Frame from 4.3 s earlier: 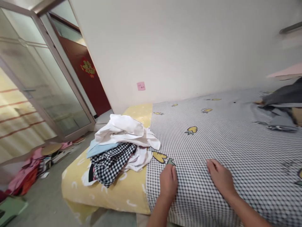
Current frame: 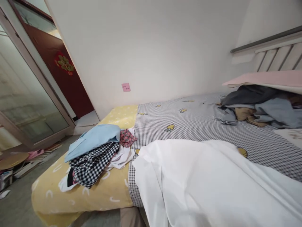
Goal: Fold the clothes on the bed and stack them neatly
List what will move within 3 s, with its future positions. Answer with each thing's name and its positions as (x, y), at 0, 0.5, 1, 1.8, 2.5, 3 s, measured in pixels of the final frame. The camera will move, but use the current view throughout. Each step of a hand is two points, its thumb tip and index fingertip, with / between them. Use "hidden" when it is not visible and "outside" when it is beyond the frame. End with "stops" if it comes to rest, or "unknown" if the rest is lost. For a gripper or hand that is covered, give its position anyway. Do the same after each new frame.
white collared shirt: hidden hidden (166, 151) (164, 166) (166, 165) (172, 176)

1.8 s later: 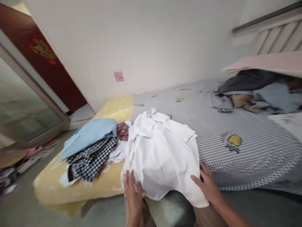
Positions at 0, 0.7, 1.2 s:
white collared shirt: (161, 156) (164, 156) (170, 168)
left hand: (136, 180)/(131, 171) (131, 183)/(131, 180) (133, 173)/(123, 162)
right hand: (192, 173)/(192, 166) (189, 171)/(186, 169) (222, 157)/(227, 151)

